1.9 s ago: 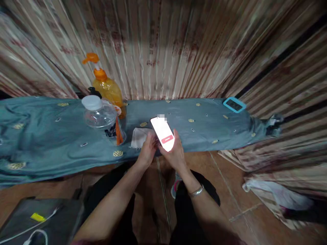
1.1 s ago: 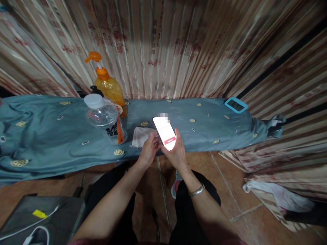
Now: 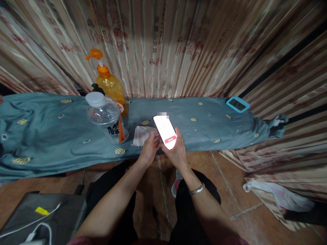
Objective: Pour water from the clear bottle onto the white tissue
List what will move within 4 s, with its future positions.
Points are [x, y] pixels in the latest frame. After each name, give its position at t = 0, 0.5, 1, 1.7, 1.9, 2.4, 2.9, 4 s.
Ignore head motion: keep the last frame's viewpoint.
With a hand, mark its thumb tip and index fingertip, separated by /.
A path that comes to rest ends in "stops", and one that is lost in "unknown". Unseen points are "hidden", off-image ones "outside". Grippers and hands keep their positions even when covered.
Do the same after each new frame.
smartphone: [165, 131] [165, 131] [167, 131] [236, 110] [238, 111] [238, 107] [238, 119] [238, 119]
left hand: [154, 128]/[161, 133] [155, 128]/[161, 133] [155, 129]/[162, 133] [155, 128]/[159, 130] [152, 128]/[156, 130] [140, 127]/[146, 130] [140, 131]/[144, 132] [121, 128]/[93, 114]
right hand: [163, 145]/[176, 129] [163, 144]/[177, 129] [164, 144]/[178, 129] [219, 126]/[224, 124] [225, 128]/[230, 127] [229, 125]/[234, 124] unknown

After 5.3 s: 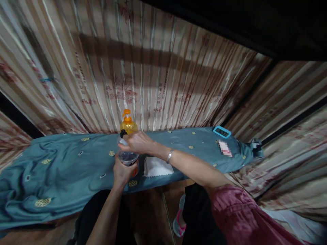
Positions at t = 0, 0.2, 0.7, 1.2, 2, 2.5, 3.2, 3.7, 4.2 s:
white bottle cap: hidden hidden hidden hidden hidden hidden [168, 149] [190, 156] [193, 156]
right hand: [117, 147]/[126, 141] [114, 145]/[129, 142] [117, 148]/[129, 144] [123, 153]/[128, 146] [127, 152]/[126, 147] [125, 152]/[123, 145] [165, 150]/[166, 148] [188, 155]/[190, 153] [168, 159]/[168, 154]

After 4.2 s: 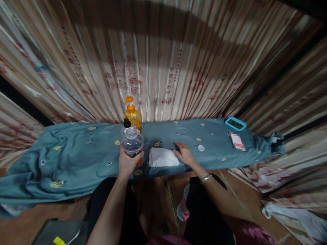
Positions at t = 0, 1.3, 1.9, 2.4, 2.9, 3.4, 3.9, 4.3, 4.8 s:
small clear bottle with pink label: hidden [128, 133] [170, 143] [169, 142] stops
black bottle cap: [127, 123] [127, 124] [173, 129] [174, 130] [169, 127] [172, 129] stops
left hand: [142, 151]/[127, 141] [142, 153]/[127, 141] [138, 163]/[118, 151] [172, 150]/[162, 133] [170, 147]/[166, 138] stops
right hand: [174, 150]/[175, 145] [126, 127]/[131, 126] [170, 131]/[176, 133] [169, 134]/[171, 132] [167, 132]/[165, 130] [170, 133]/[168, 126] [169, 135]/[171, 127] stops

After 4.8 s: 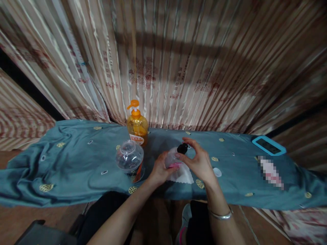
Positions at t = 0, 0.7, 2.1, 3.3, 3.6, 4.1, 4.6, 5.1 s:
large clear bottle with orange label: [131, 160] [131, 160] [131, 160] [131, 159] [134, 172] outside [199, 243] [205, 207]
black bottle cap: [182, 148] [184, 148] [220, 170] [210, 176] [210, 176] [210, 176] [210, 176] hidden
left hand: [177, 168]/[174, 155] [178, 167]/[174, 155] [174, 175]/[163, 151] [141, 164]/[121, 145] [145, 180]/[126, 154] outside/[189, 224] [174, 196]/[158, 154] [178, 167]/[175, 151]
right hand: [177, 153]/[182, 143] [179, 151]/[181, 143] [214, 167]/[216, 164] [161, 237]/[161, 222] [158, 238]/[158, 222] outside outside [228, 244]/[208, 223]

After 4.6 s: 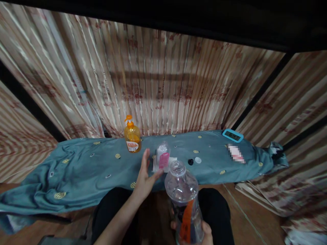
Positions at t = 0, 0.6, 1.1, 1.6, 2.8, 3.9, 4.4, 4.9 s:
large clear bottle with orange label: [183, 202] [187, 181] [189, 178] [189, 179] [195, 180] hidden hidden [200, 181]
left hand: [161, 169]/[149, 149] [166, 160]/[162, 149] [168, 162]/[166, 151] stops
right hand: [200, 220]/[186, 211] [200, 197]/[190, 191] [202, 193]/[193, 189] [201, 191]/[193, 187] [212, 200]/[205, 194] unknown

